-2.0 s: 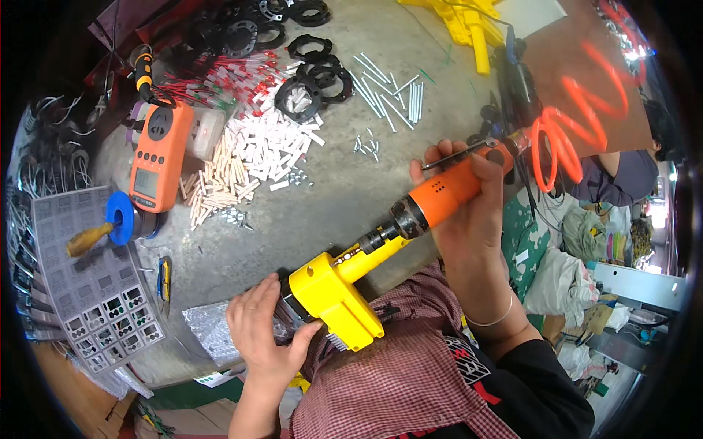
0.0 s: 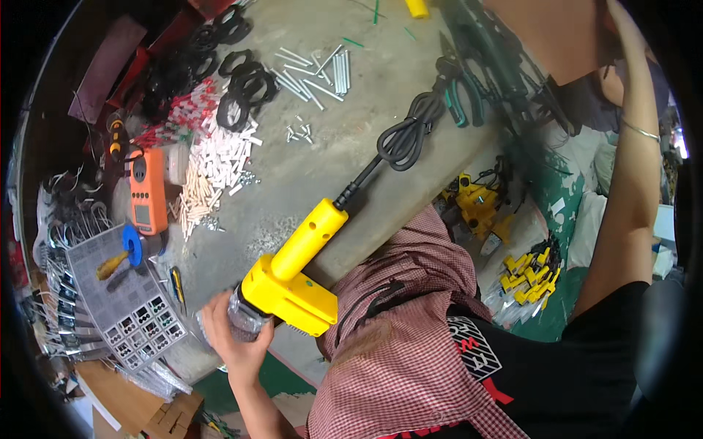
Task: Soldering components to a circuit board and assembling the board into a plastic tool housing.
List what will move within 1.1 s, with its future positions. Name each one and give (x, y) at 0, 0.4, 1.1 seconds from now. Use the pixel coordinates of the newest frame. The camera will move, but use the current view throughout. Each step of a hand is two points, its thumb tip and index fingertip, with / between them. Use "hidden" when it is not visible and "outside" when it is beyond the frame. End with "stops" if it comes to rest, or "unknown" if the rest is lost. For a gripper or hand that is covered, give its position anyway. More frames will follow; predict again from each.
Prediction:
yellow plastic power tool with black cord: (290, 277) (313, 249) (176, 390)
left hand: (263, 320)/(228, 295) (317, 260)/(304, 206) (139, 430)/(61, 274)

